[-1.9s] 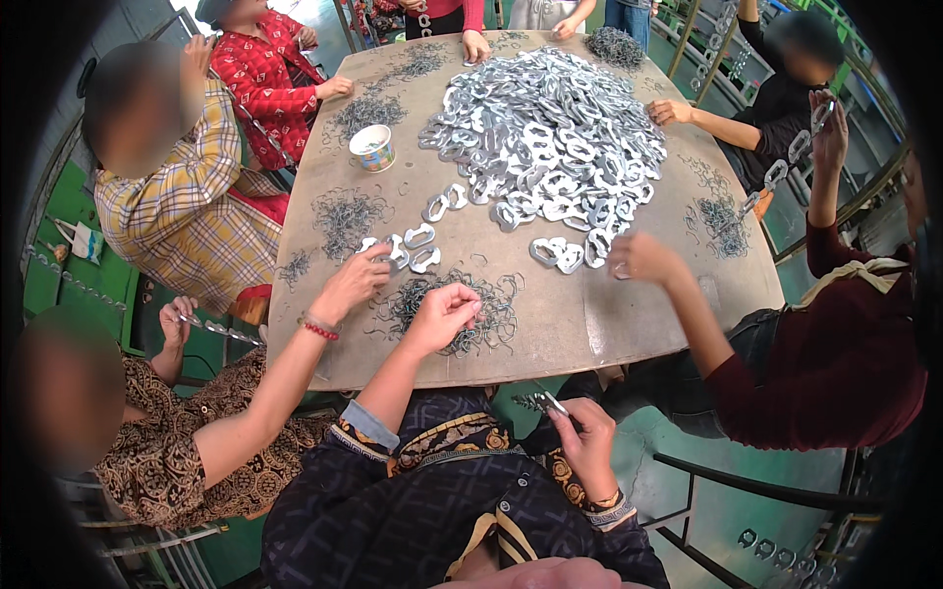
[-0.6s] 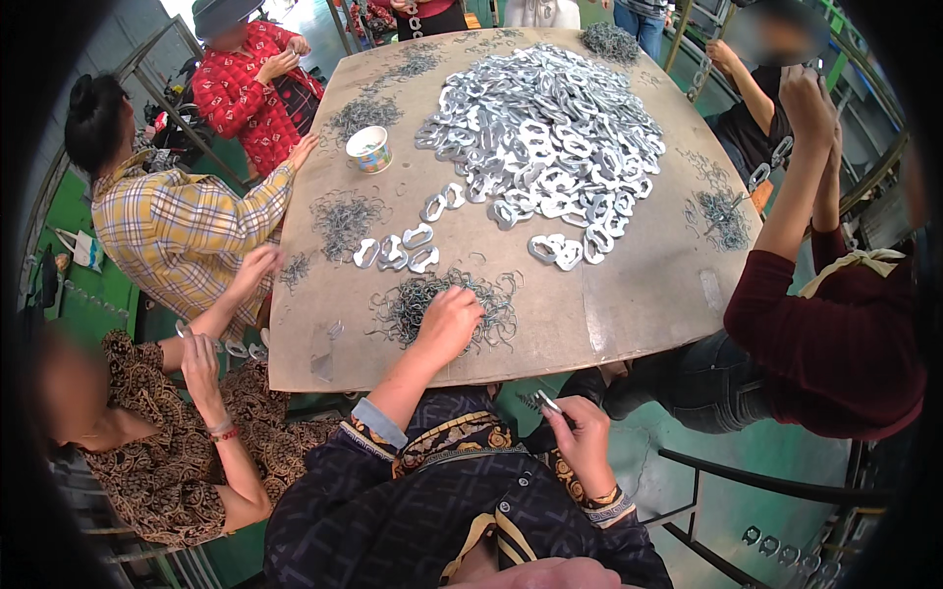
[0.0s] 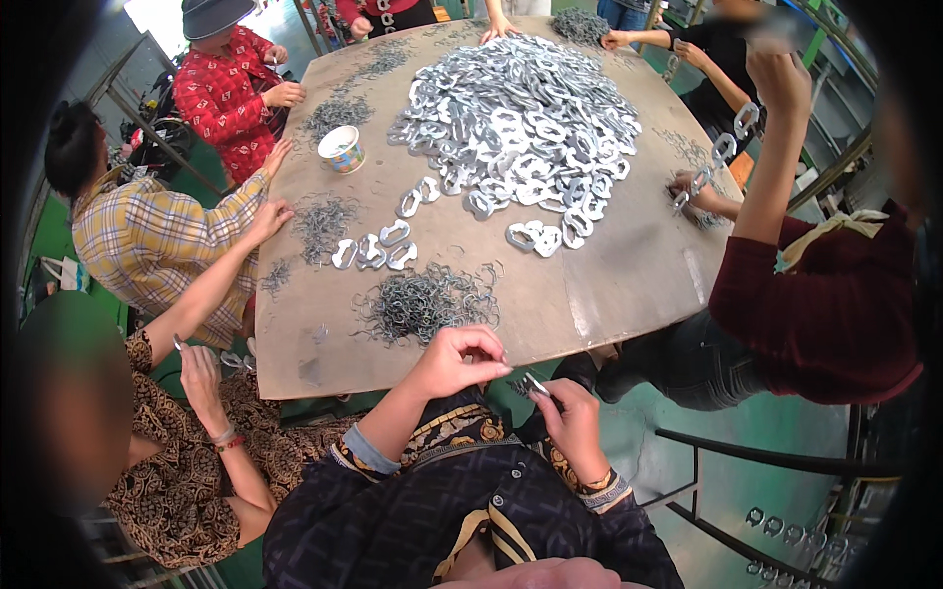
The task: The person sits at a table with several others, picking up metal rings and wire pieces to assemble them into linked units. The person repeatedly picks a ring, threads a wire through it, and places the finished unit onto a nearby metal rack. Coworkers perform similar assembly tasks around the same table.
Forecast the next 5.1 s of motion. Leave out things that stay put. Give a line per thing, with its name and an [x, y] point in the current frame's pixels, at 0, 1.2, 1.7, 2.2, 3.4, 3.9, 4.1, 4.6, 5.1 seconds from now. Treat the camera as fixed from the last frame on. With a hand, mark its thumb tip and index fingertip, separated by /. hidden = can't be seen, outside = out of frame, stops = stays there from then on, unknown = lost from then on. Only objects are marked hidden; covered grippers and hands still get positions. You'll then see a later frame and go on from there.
chain of metal rings: [528, 386] [583, 379] [691, 381] [783, 542] hidden hidden hidden hidden hidden
small wire hook: [507, 367] [633, 381] [812, 412] hidden hidden hidden hidden hidden hidden
left hand: [501, 370]/[497, 364] [543, 348]/[544, 329] [528, 347]/[535, 330] [525, 341]/[533, 327] [518, 332]/[529, 317] stops
right hand: [535, 395]/[538, 390] [609, 389]/[620, 386] [782, 409]/[793, 416] unknown

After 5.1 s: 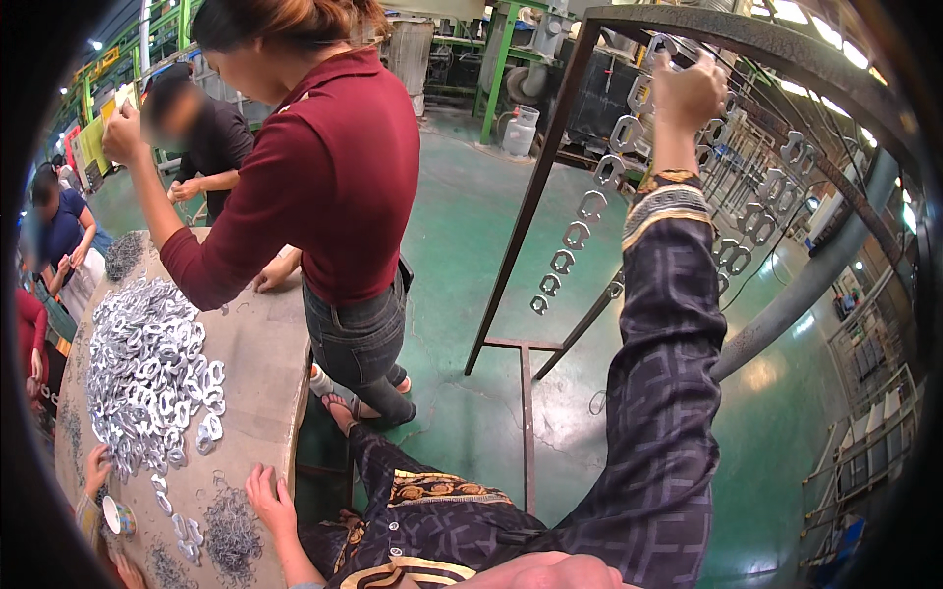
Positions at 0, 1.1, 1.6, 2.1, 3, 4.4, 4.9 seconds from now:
chain of metal rings: [610, 171] [612, 210] [642, 205] [680, 231] [712, 243] [720, 242] [723, 246]
flat silver metal ring: [539, 305] [544, 307] [551, 317] [591, 344] [609, 348] [617, 358] [623, 356]
right hand: [660, 52]/[700, 57] [670, 40]/[678, 53] [700, 78]/[702, 87] [759, 114]/[759, 119] [794, 121]/[792, 128] [626, 360]/[639, 352] [630, 354]/[636, 358]

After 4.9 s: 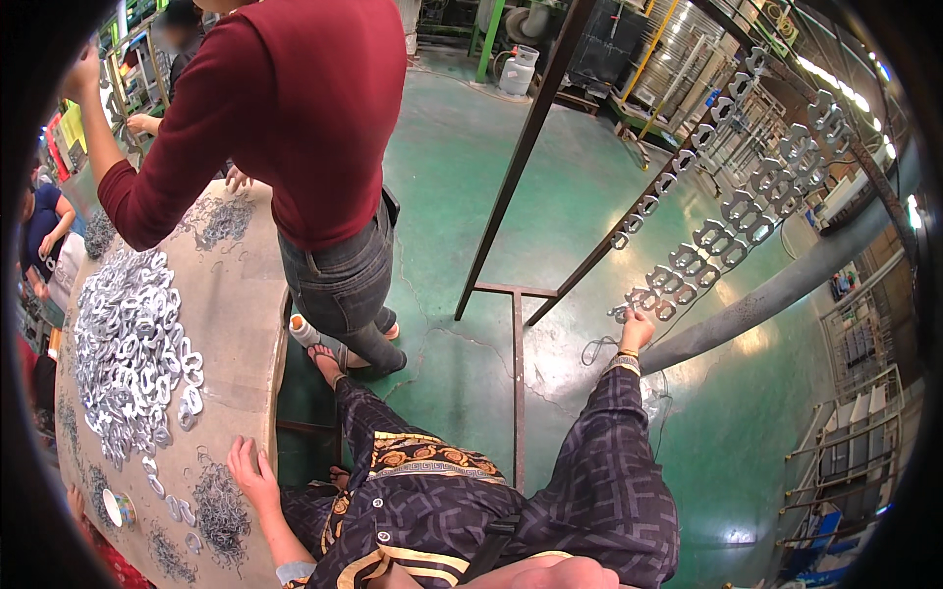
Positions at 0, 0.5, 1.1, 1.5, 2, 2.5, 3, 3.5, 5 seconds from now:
flat silver metal ring: [620, 314] [614, 320] [614, 320] [614, 320] [610, 314] [606, 318] [392, 382] [195, 483] [180, 511]
small wire hook: [623, 321] [621, 345] [390, 427] [387, 429] [389, 431] [385, 432] [394, 429] [327, 442] [304, 459]
right hand: [626, 308]/[632, 313] [616, 344]/[618, 344] [383, 432]/[385, 426] [419, 415]/[427, 412] [605, 309]/[619, 308] [612, 311]/[613, 312] [441, 358]/[437, 355] [319, 427]/[321, 425] [218, 356]/[213, 347]

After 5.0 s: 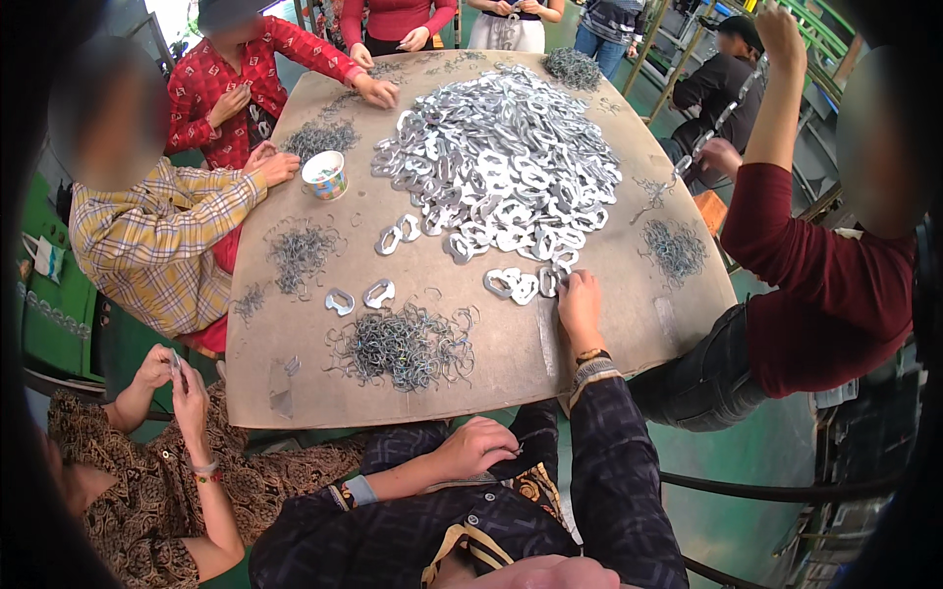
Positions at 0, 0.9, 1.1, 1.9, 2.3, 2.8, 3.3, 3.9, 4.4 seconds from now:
flat silver metal ring: [514, 448] [548, 419] [536, 420] [524, 454] [498, 462] [518, 453] [537, 448] hidden hidden
flat silver metal ring: [564, 277] [547, 418] [540, 419] [535, 456] [536, 455] [528, 453] [526, 442] [522, 428] [527, 438]
bunch of silver metal rings: hidden hidden [470, 241] [458, 227] [531, 290] [537, 308] stops
small wire hook: hidden hidden hidden hidden hidden hidden [442, 299] [517, 430] [523, 434]
left hand: [509, 458]/[512, 451] [526, 440]/[523, 433] [522, 441]/[520, 435] [497, 247]/[467, 205] [559, 307]/[555, 279] [475, 289]/[478, 282] [432, 293]/[432, 292] [509, 436]/[507, 429] [515, 447]/[515, 438]
right hand: [562, 288]/[568, 280] [550, 427]/[546, 426] [547, 430]/[543, 427] [538, 464]/[537, 459] [540, 464]/[539, 458] [536, 463]/[535, 458] [531, 450]/[530, 445] [524, 439]/[526, 432] [559, 404]/[563, 392]

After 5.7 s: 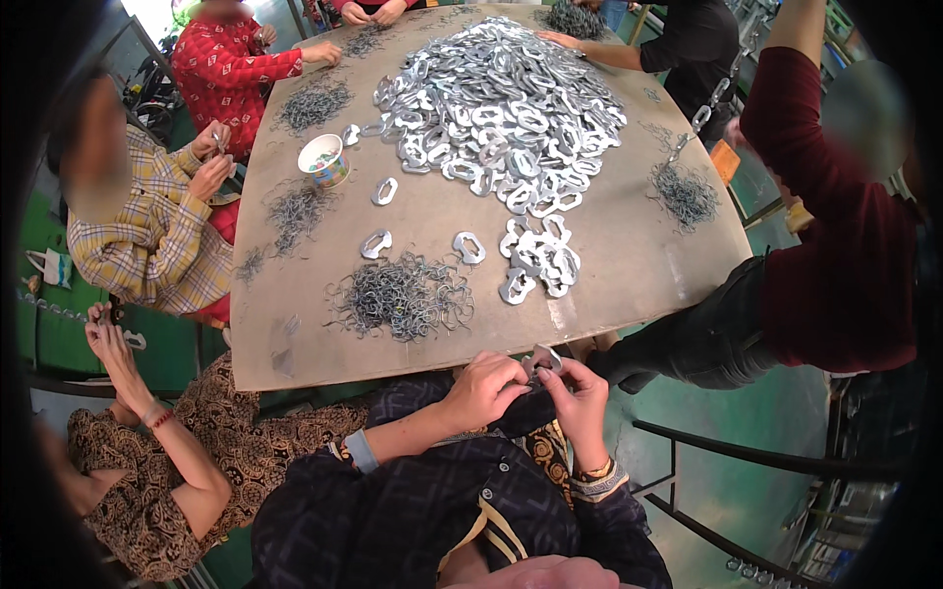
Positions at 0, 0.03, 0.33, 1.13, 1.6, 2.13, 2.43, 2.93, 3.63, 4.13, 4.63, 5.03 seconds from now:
flat silver metal ring: [547, 359] [543, 362] [534, 383] [529, 383] [527, 382] [526, 374] [529, 380] [530, 395] [526, 391] hidden hidden hidden
flat silver metal ring: hidden hidden [558, 285] [558, 285] [558, 285] [558, 285] [558, 285] [564, 285] [563, 308] [539, 364] [532, 377] [532, 383]
small wire hook: hidden hidden hidden [470, 307] [480, 312] [511, 373] [522, 377] [527, 390] [525, 387] [525, 378] [519, 386] hidden
left hand: [524, 391]/[518, 384] [523, 392]/[517, 384] [519, 397]/[512, 388] [472, 322]/[468, 318] [471, 326]/[471, 323] [502, 380]/[502, 373] [514, 385]/[517, 378] [514, 402]/[522, 395] [519, 399]/[521, 392] [519, 392]/[517, 384] [512, 397]/[513, 389] [445, 327]/[448, 324]
right hand: [542, 372]/[545, 364] [541, 374]/[545, 366] [537, 390]/[536, 380] [533, 393]/[534, 384] [531, 392]/[532, 383] [527, 384]/[529, 376] [522, 388]/[525, 379] [569, 299]/[580, 285] [561, 315]/[572, 314] [537, 375]/[549, 373] [533, 383]/[540, 382] [534, 389]/[542, 387]

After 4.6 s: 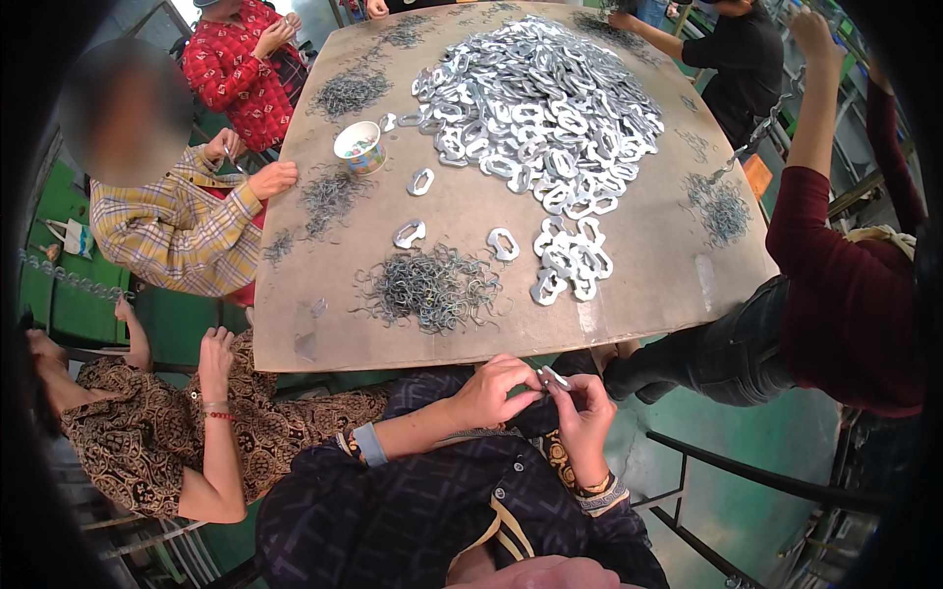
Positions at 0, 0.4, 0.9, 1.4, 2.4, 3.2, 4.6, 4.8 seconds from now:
flat silver metal ring: [585, 287] [585, 287] [585, 287] [585, 287] [583, 291] [569, 379] [560, 383] [554, 381]
small wire hook: hidden [475, 306] [488, 312] [496, 313] [547, 389] [548, 388] hidden hidden
small wire hook: hidden hidden hidden hidden [499, 334] [499, 334] [507, 328] [536, 369]
left hand: [533, 396]/[534, 389] [471, 322]/[474, 319] [477, 300]/[479, 301] [492, 309]/[493, 308] [539, 400]/[540, 394] [540, 396]/[537, 389] [500, 339]/[497, 336] [523, 376]/[522, 371]
right hand: [555, 384]/[562, 384] [555, 390]/[563, 389] [552, 389]/[560, 388] [544, 380]/[552, 379] [575, 308]/[593, 286] [568, 379]/[572, 376] [557, 390]/[564, 382] [551, 390]/[558, 380]

